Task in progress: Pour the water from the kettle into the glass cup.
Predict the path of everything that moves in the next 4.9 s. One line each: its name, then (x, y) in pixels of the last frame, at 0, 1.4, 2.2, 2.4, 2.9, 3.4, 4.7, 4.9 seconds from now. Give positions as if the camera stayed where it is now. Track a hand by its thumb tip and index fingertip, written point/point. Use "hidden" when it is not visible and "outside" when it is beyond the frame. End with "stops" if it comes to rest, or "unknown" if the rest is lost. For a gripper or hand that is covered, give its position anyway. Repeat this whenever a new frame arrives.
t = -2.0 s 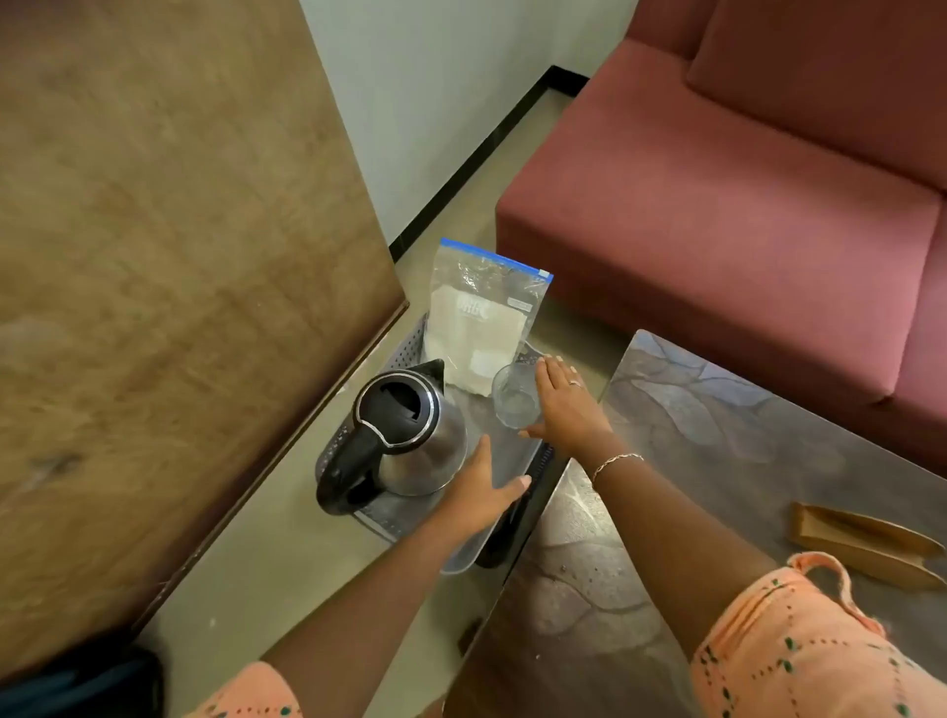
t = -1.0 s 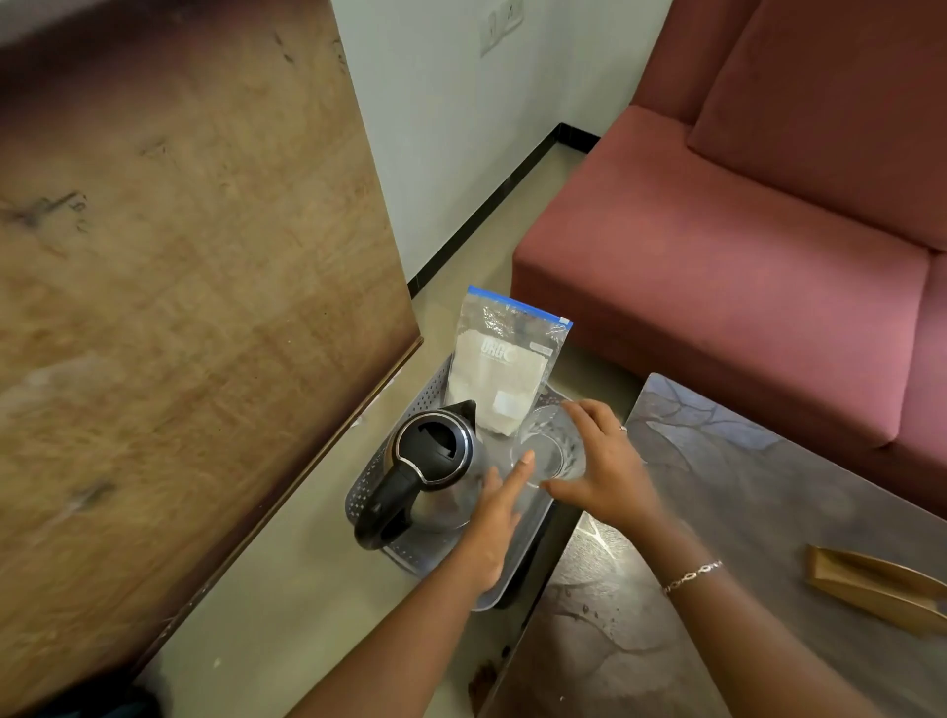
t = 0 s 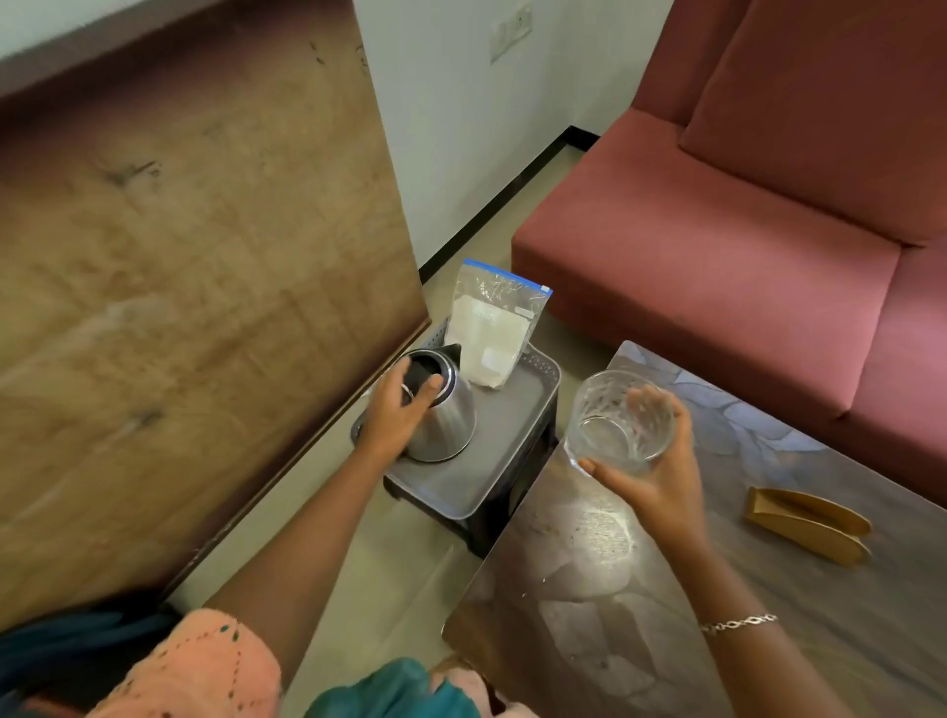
steel electric kettle with black handle: (432, 407) (445, 399) (649, 388) (698, 391) (811, 441) (865, 448) (913, 434) (913, 430)
clear glass cup: (617, 425) (648, 449) (931, 540) outside outside outside stops
left hand: (441, 379)/(412, 361) (405, 426)/(403, 399) (692, 332)/(729, 305) (829, 320)/(887, 287) outside outside outside outside
right hand: (573, 464)/(633, 390) (606, 490)/(664, 415) (832, 568)/outside (866, 585)/outside outside outside outside outside

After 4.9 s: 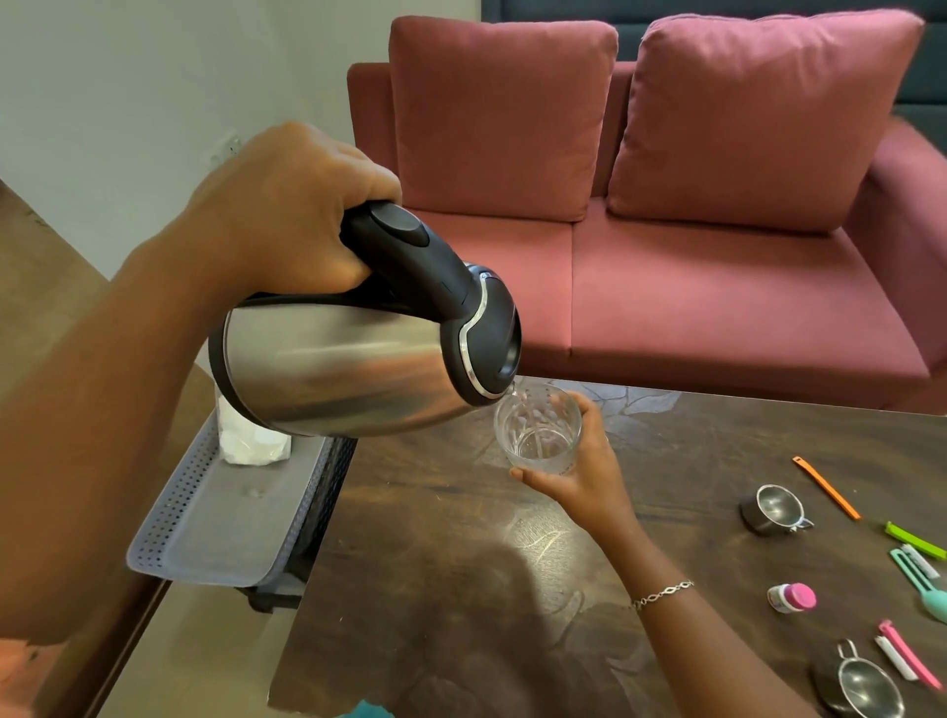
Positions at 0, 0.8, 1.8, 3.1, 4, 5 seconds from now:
clear glass cup: (537, 428) (540, 435) (540, 451) hidden hidden hidden
right hand: (507, 472)/(552, 396) (511, 481)/(557, 403) (511, 496)/(554, 416) unknown

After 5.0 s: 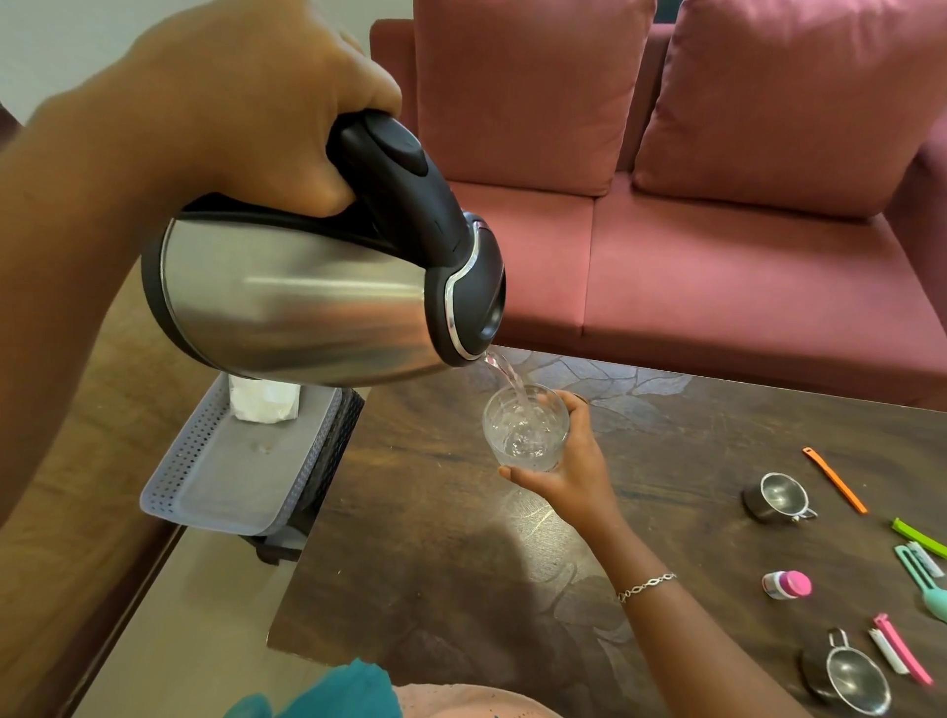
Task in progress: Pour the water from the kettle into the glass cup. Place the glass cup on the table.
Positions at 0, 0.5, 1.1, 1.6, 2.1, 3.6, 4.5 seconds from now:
steel electric kettle with black handle: hidden hidden hidden hidden (330, 323) (186, 428) (200, 448)
clear glass cup: hidden hidden hidden hidden (500, 393) (300, 396) (266, 392)

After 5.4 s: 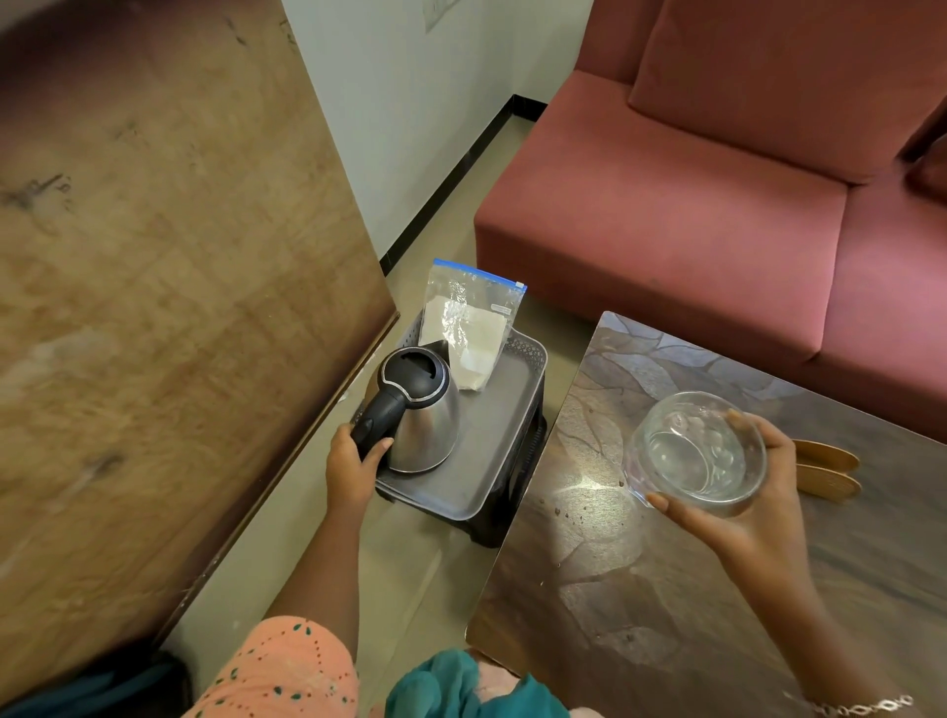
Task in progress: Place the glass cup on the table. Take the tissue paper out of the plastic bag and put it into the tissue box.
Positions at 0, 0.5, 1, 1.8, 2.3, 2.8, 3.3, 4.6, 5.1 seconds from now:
clear glass cup: (694, 454) (689, 448) (751, 463) outside outside outside outside outside outside
left hand: (388, 442)/(366, 435) (391, 456)/(361, 442) (556, 435)/(531, 454) outside/(923, 554) outside outside/(906, 546) outside/(913, 557) (797, 562)/(772, 478) (598, 434)/(570, 368)
right hand: (640, 510)/(722, 414) (643, 505)/(709, 411) (687, 513)/(771, 421) outside outside outside (934, 629)/outside (813, 537)/(862, 492) (627, 429)/(666, 385)

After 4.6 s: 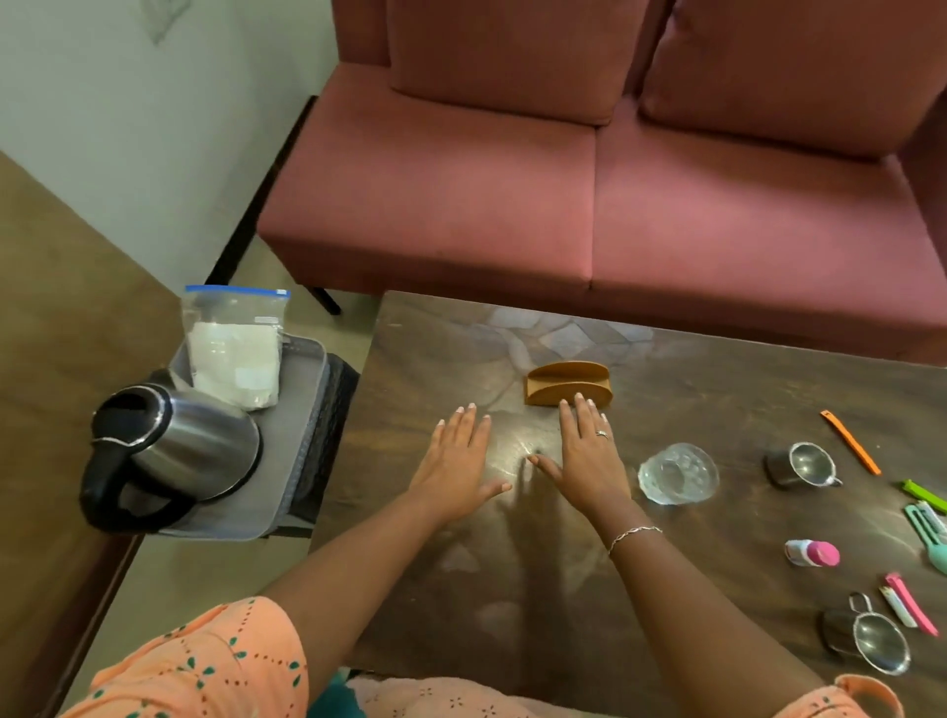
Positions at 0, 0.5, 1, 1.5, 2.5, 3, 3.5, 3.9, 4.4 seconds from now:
clear blue-zip plastic bag of tissues: (234, 348) (234, 348) (234, 348) (242, 338) (264, 385) (397, 426) (529, 414) (576, 378) (596, 406)
left hand: (516, 474)/(493, 407) (328, 413)/(297, 358) (246, 365)/(216, 318) (218, 343)/(188, 308) (243, 320)/(251, 319) (410, 337)/(412, 335) (450, 367)/(444, 372) (466, 405)/(455, 398) (554, 356)/(580, 363)
right hand: (535, 447)/(570, 396) (358, 401)/(395, 349) (276, 354)/(300, 329) (255, 325)/(273, 313) (269, 327)/(255, 323) (416, 337)/(414, 344) (607, 275)/(611, 287) (659, 250)/(666, 265) (664, 258)/(675, 271)

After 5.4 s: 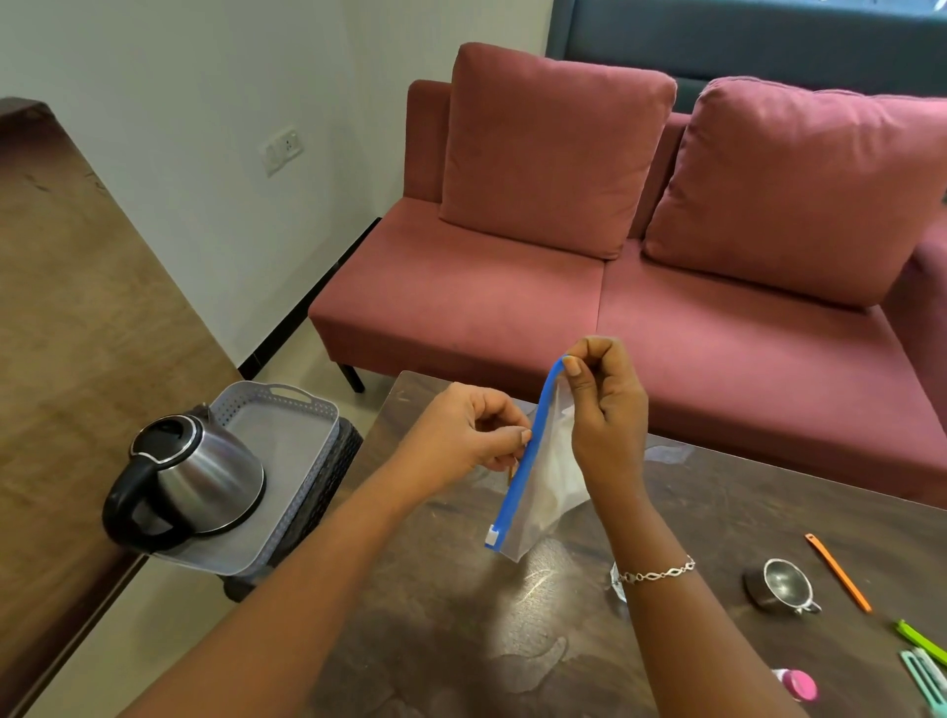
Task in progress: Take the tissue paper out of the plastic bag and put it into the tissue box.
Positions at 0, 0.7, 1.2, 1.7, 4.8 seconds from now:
clear blue-zip plastic bag of tissues: (543, 469) (547, 461) (510, 466) (521, 465) (506, 504)
left hand: (527, 430)/(533, 439) (522, 421)/(533, 433) (509, 422)/(515, 434) (487, 433)/(489, 441) (427, 411)/(448, 405)
right hand: (569, 356)/(569, 363) (562, 356)/(569, 348) (520, 432)/(518, 430) (546, 438)/(534, 440) (531, 510)/(520, 459)

